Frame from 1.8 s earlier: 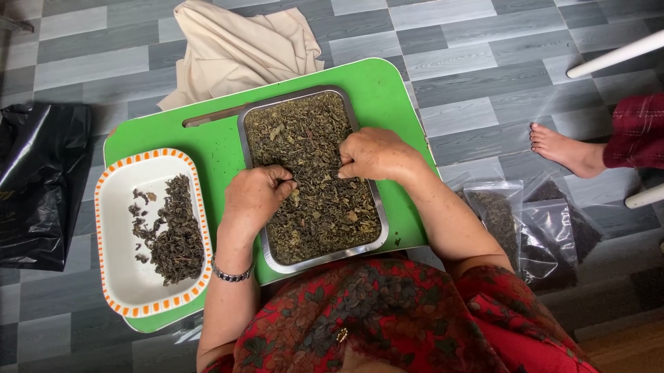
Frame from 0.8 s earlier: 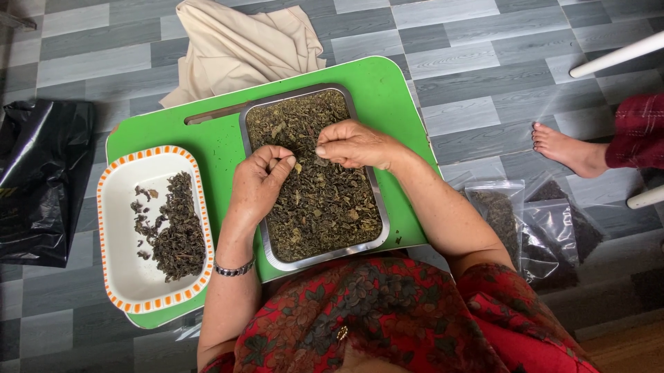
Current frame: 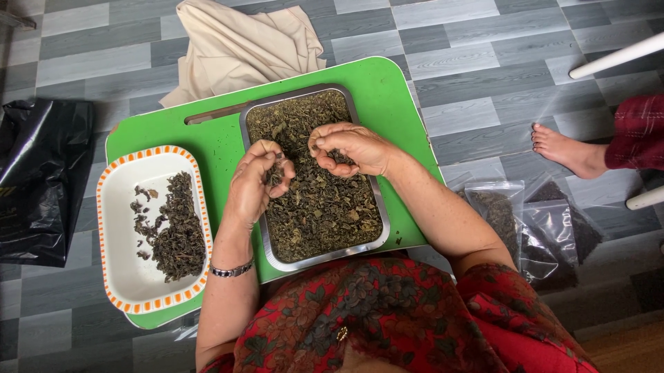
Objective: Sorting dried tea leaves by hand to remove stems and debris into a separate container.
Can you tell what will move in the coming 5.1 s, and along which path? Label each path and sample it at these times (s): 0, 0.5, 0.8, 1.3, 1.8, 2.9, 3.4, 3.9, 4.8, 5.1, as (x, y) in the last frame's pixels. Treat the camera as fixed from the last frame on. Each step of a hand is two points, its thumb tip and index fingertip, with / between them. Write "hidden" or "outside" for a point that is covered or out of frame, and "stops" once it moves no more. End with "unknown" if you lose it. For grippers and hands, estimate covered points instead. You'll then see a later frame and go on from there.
handful of dark tea stems and leaves: (339, 157) (341, 150) (342, 146) (343, 139) (344, 138) (344, 139) (344, 140) (322, 118) (293, 142) (283, 151)
left hand: (271, 157)/(279, 154) (268, 152)/(275, 152) (262, 145)/(271, 146) (262, 156)/(263, 157) (266, 191)/(257, 170) (290, 190)/(286, 178) (298, 186)/(292, 181) (285, 127)/(283, 129) (280, 125)/(281, 133) (266, 125)/(287, 117)
right hand: (318, 141)/(313, 151) (312, 185)/(307, 183) (313, 178)/(307, 179) (330, 112)/(325, 130) (329, 104)/(326, 133) (329, 105)/(328, 133) (326, 106)/(326, 135) (307, 77)/(306, 106) (272, 164)/(259, 161) (300, 128)/(260, 108)

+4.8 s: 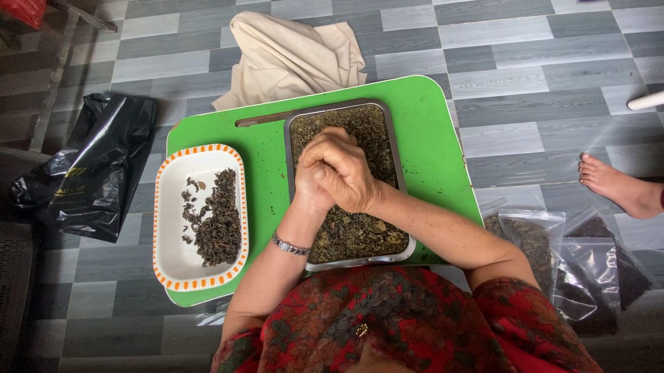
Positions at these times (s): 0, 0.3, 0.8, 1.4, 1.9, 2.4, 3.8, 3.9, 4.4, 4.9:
handful of dark tea stems and leaves: (334, 151) (324, 158) (271, 154) (278, 154) (284, 154) (284, 157) (198, 189) (195, 190) hidden hidden
left hand: (323, 134)/(324, 142) (310, 133)/(330, 127) (255, 133)/(271, 124) (260, 135)/(280, 130) (263, 133)/(287, 131) (264, 135)/(288, 134) (206, 175)/(208, 174) (202, 175)/(204, 175) (198, 178)/(193, 172) (175, 191)/(175, 161)
right hand: (316, 170)/(304, 166) (346, 139)/(310, 118) (407, 87)/(394, 88) (388, 96)/(379, 95) (380, 99)/(375, 98) (375, 109)/(377, 99) (342, 146)/(344, 132) (342, 146)/(344, 132) (342, 147)/(345, 132) (345, 138)/(345, 131)

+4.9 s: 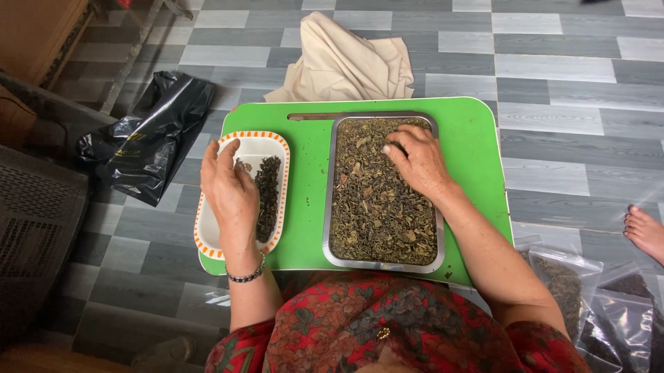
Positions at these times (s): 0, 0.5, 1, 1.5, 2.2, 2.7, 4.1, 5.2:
left hand: (229, 167)/(234, 141) (361, 150)/(364, 133) (370, 152)/(365, 136) (371, 155)/(366, 138) (374, 160)/(368, 137) (376, 163)/(370, 139) (364, 154)/(368, 142) (361, 123)/(368, 115)
right hand: (387, 146)/(387, 139) (392, 144)/(395, 130) (388, 148)/(395, 131) (387, 144)/(398, 126) (383, 150)/(393, 129) (381, 151)/(392, 131) (403, 132)/(392, 133) (392, 136)/(389, 135)

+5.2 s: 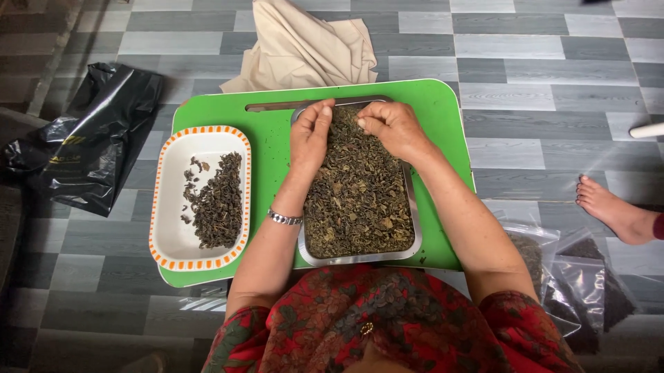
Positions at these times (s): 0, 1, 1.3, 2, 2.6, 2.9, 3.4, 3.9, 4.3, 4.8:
left hand: (327, 110)/(333, 101) (337, 125)/(342, 123) (337, 125)/(341, 122) (338, 124)/(342, 122) (337, 125)/(342, 123) (338, 126)/(343, 122) (339, 128)/(344, 125) (338, 127)/(343, 124) (366, 165)/(368, 153) (360, 170)/(361, 161)
right hand: (360, 122)/(357, 121) (367, 135)/(369, 138) (367, 121)/(365, 131) (368, 132)/(361, 130) (374, 109)/(361, 118) (368, 132)/(367, 134) (359, 159)/(365, 148) (373, 135)/(368, 138) (383, 111)/(374, 115) (371, 159)/(366, 151)

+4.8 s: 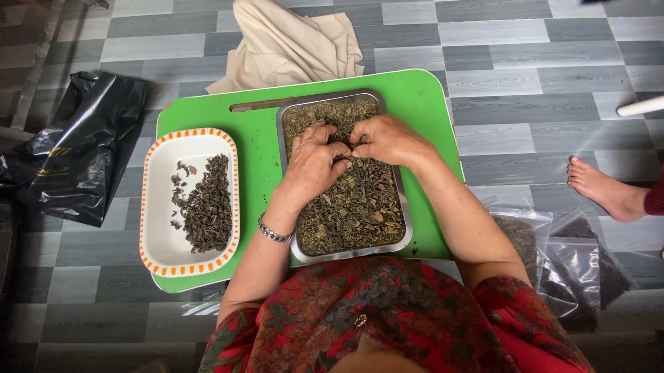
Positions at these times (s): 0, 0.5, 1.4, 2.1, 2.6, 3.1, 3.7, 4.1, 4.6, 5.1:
left hand: (347, 165)/(348, 156) (336, 161)/(339, 145) (330, 145)/(334, 140) (328, 148)/(330, 147) (325, 153)/(324, 146) (327, 159)/(325, 150) (323, 134)/(329, 131) (316, 129)/(322, 126) (317, 135)/(318, 129) (319, 137)/(319, 131)
right hand: (357, 153)/(352, 145) (364, 130)/(361, 134) (355, 168)/(353, 164) (344, 162)/(340, 155) (352, 128)/(352, 129) (354, 124)/(353, 124) (361, 121)/(353, 118) (343, 138)/(336, 138) (334, 165)/(331, 158) (337, 157)/(335, 163)

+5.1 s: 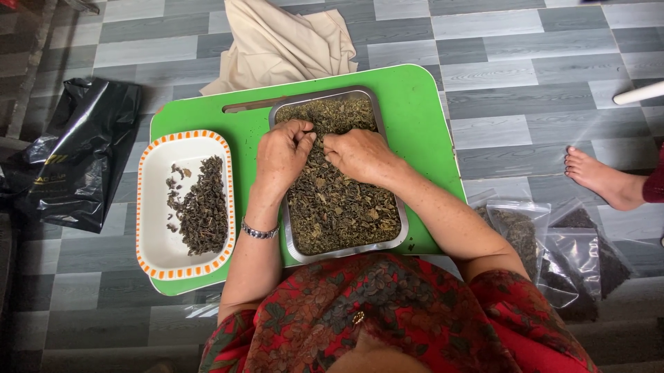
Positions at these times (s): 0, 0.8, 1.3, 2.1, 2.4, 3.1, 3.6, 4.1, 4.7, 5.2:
left hand: (312, 136)/(312, 129) (339, 165)/(336, 156) (339, 162)/(332, 155) (335, 163)/(331, 124) (320, 144)/(325, 121) (313, 138)/(318, 132) stops
right hand: (331, 155)/(329, 160) (343, 128)/(337, 128) (344, 135)/(337, 132) (345, 152)/(335, 135) (347, 124)/(346, 121) (352, 136)/(344, 125) (352, 138)/(344, 125) (351, 138)/(344, 128) (353, 134)/(348, 136) (355, 121)/(349, 126)

